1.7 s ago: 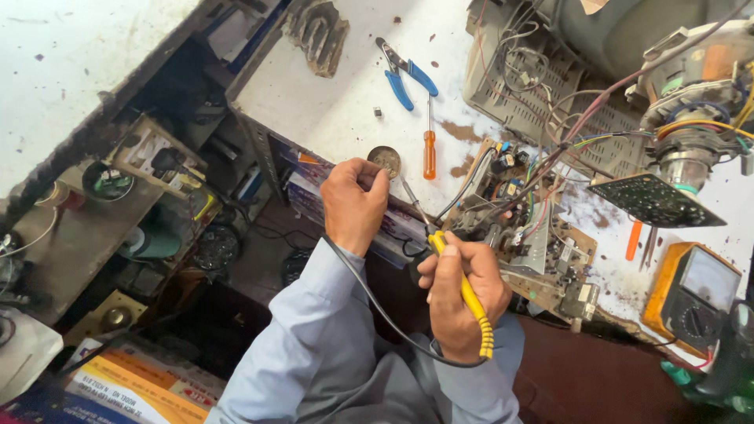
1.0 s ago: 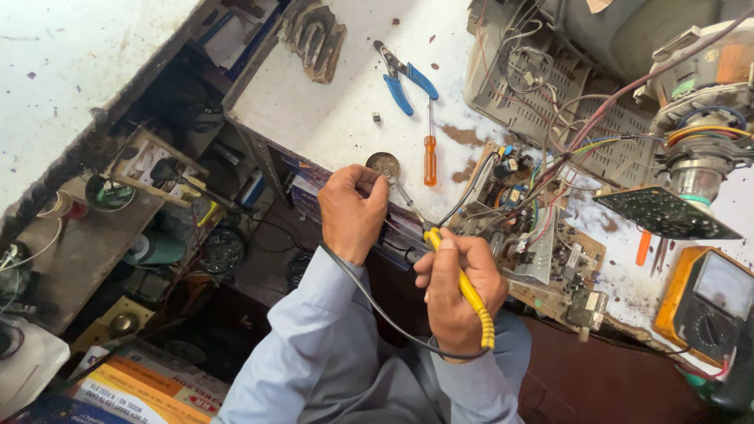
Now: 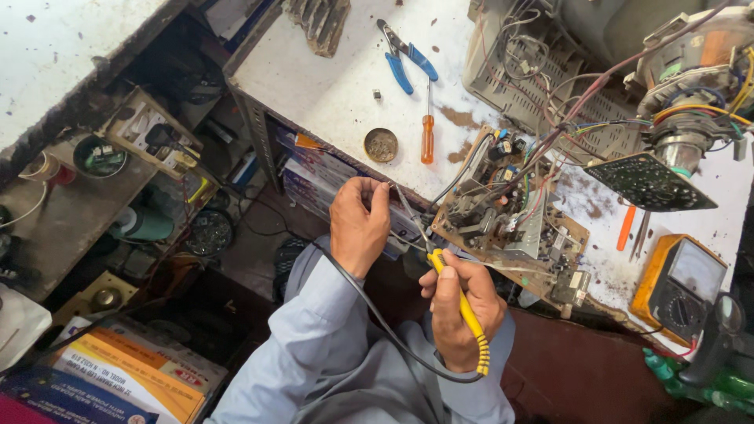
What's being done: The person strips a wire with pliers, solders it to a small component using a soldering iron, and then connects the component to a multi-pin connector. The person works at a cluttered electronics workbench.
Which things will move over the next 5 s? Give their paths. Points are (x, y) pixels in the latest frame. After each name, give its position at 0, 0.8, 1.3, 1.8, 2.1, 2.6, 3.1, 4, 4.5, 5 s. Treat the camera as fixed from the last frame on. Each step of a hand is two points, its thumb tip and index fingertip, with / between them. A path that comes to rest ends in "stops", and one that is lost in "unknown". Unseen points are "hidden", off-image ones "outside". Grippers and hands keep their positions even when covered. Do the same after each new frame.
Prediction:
yellow soldering iron: (449, 276) (452, 280) (446, 278) (444, 278) (451, 277) (331, 107) (296, 108) stops
thin white wire: (481, 263) (482, 263) (484, 265) (482, 264) (485, 264) (508, 288) (504, 271) (519, 273) (539, 314) (519, 311)
left hand: (383, 183)/(379, 190) (382, 184)/(378, 192) (383, 187)/(378, 194) (380, 187)/(377, 193) (380, 188)/(376, 195) (395, 240)/(395, 227) (381, 256)/(383, 256) (193, 273)/(183, 271) (204, 270)/(199, 271) (261, 265)/(252, 266)
right hand: (450, 268)/(444, 255) (453, 269)/(446, 256) (449, 270)/(441, 256) (447, 269)/(440, 256) (453, 269)/(447, 253) (316, 116)/(317, 97) (325, 119)/(313, 70) (436, 294)/(435, 282) (444, 300)/(441, 291) (438, 309)/(441, 288)

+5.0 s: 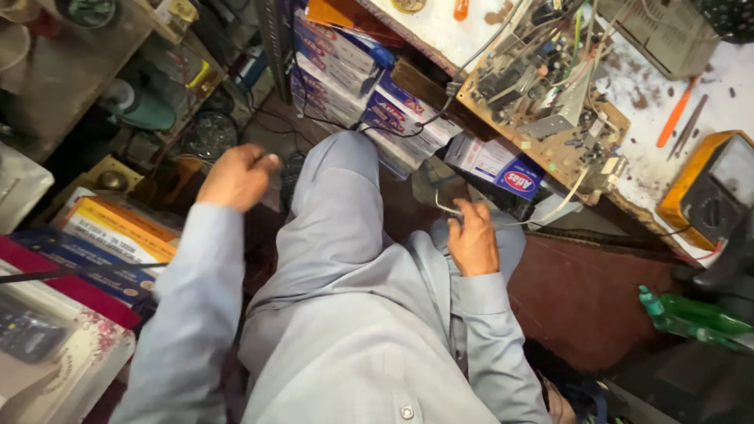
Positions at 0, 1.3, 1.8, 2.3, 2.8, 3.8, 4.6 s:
thin white wire: (536, 221) (570, 252) stops
black RCA cable with red, yellow and white plugs: hidden (401, 193) (405, 149) (399, 194) (399, 220) (407, 211) (400, 215)
small rectangular RCA socket panel: hidden hidden hidden (425, 198) (427, 208) (423, 213) (412, 223)
left hand: (274, 160)/(265, 163) (390, 206)/(387, 234) (366, 191)/(388, 183) (385, 203)/(395, 213) (394, 217)/(394, 224) (411, 216)/(406, 215) (409, 217)/(403, 220)
right hand: (451, 221)/(457, 201) (364, 288)/(353, 269) (460, 222)/(496, 199) (436, 200)/(432, 200) (446, 215)/(427, 207) (428, 228)/(425, 213) (418, 229)/(416, 223)

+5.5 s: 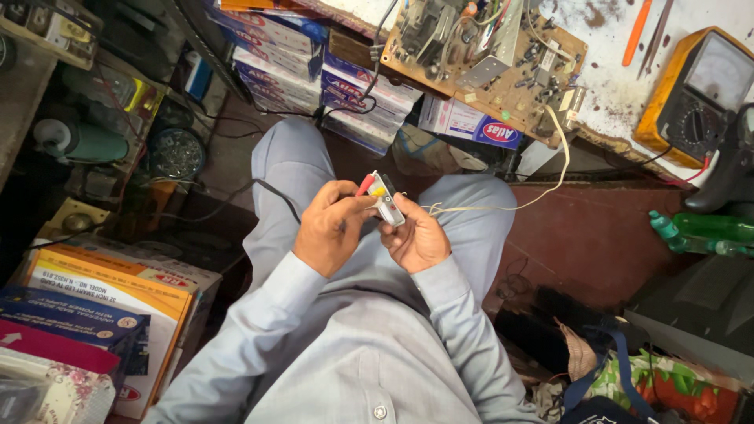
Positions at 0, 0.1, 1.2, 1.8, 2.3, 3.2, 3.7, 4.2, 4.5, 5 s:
black RCA cable with red, yellow and white plugs: (370, 191) (369, 192) (371, 200) (375, 194) (378, 190) (382, 190) (379, 194) (382, 197) stops
left hand: (364, 212)/(373, 200) (364, 214)/(373, 200) (361, 220)/(374, 210) (376, 224)/(378, 205) (380, 199)/(368, 166) (348, 224)/(357, 203) (345, 236)/(362, 218) (366, 234)/(387, 209) (377, 234)/(383, 219) (378, 217)/(392, 203)

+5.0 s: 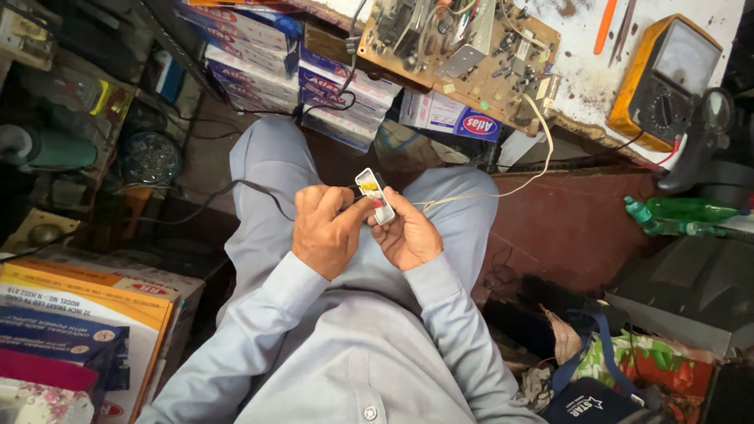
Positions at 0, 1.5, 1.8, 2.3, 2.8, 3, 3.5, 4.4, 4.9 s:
thin white wire: (521, 187) (521, 187) (521, 187) (521, 187) (503, 191) (501, 192) (499, 181) (523, 176) (519, 176)
black RCA cable with red, yellow and white plugs: (369, 192) (356, 201) (355, 199) (343, 189) (327, 184) (324, 185) (333, 192) (331, 194) (338, 194)
small rectangular RCA socket panel: (375, 197) (363, 201) (369, 193) (354, 176) (344, 180) (344, 180) (344, 181) (353, 195) (355, 190)
left hand: (361, 215)/(374, 201) (357, 225)/(365, 212) (356, 213)/(340, 183) (341, 175)/(341, 161) (339, 183)/(334, 163) (335, 188)/(342, 155) (366, 204)/(366, 189) (346, 202)/(334, 163) (345, 183)/(349, 158)
right hand: (392, 192)/(380, 195) (378, 203)/(374, 205) (375, 204)/(370, 194) (372, 236)/(379, 224) (374, 209)/(378, 199) (373, 201)/(379, 190) (372, 201)/(373, 193) (385, 207)/(388, 199) (384, 199)/(385, 191)

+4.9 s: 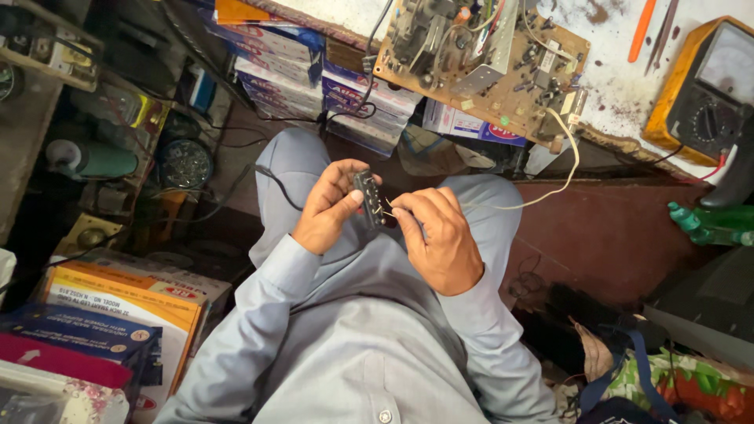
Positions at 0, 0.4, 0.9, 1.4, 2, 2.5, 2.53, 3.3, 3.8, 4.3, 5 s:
thin white wire: (528, 204) (506, 197) (495, 193) (493, 195) (485, 192) (478, 189) (478, 189) (479, 186) (486, 190) (499, 199) (493, 193)
black RCA cable with red, yellow and white plugs: (353, 203) (293, 186) (294, 177) (287, 181) (285, 173) stops
small rectangular RCA socket panel: (370, 199) (370, 195) (360, 188) (352, 190) (349, 192) (346, 195) (346, 195) (346, 196) (346, 202) (344, 205) (345, 196)
left hand: (360, 192)/(365, 167) (363, 184)/(372, 160) (351, 188)/(356, 157) (361, 208)/(357, 163) (354, 210)/(357, 170) (356, 211)/(356, 174) (357, 209)/(356, 175) (350, 198)/(355, 182) (356, 202)/(356, 182) (357, 207)/(352, 186) (355, 195)/(354, 180)
right hand: (397, 211)/(398, 204) (393, 201)/(389, 199) (381, 201)/(379, 195) (381, 204)/(378, 199) (375, 204)/(375, 198) (367, 208)/(369, 200) (367, 208)/(369, 200) (366, 215)/(374, 196) (370, 213)/(373, 199) (368, 222)/(369, 209) (371, 209)/(371, 202)

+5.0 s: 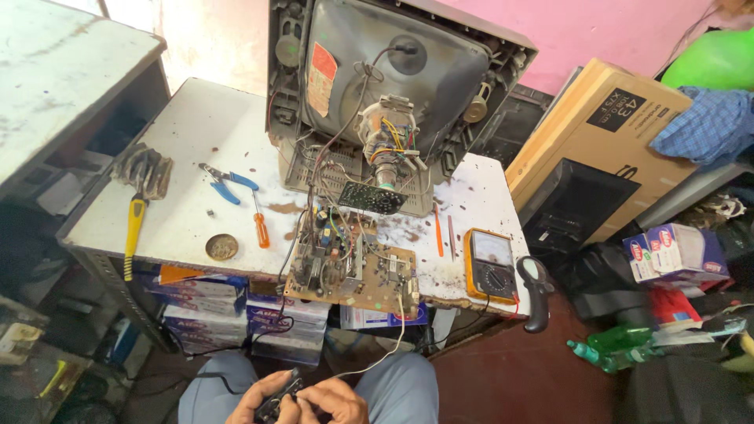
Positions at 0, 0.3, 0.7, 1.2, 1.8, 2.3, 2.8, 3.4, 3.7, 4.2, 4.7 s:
black RCA cable with red, yellow and white plugs: (224, 382) (224, 379) (230, 376) stops
small rectangular RCA socket panel: (279, 397) (280, 396) (284, 390) (292, 379) (294, 381) (295, 385) stops
left hand: (288, 394)/(286, 379) (290, 392)/(289, 378) (291, 391)/(289, 373) (298, 376)/(299, 361) (298, 389)/(299, 363) (303, 393)/(304, 366) (304, 388)/(304, 368) stops
right hand: (303, 401)/(303, 395) (305, 401)/(304, 394) (314, 409)/(317, 407) (309, 400)/(313, 388) (330, 386)/(331, 376) (316, 392)/(316, 383) (315, 393)/(315, 385) (318, 394)/(317, 385) (314, 396)/(315, 385) (319, 397)/(319, 382) (317, 400)/(320, 388)

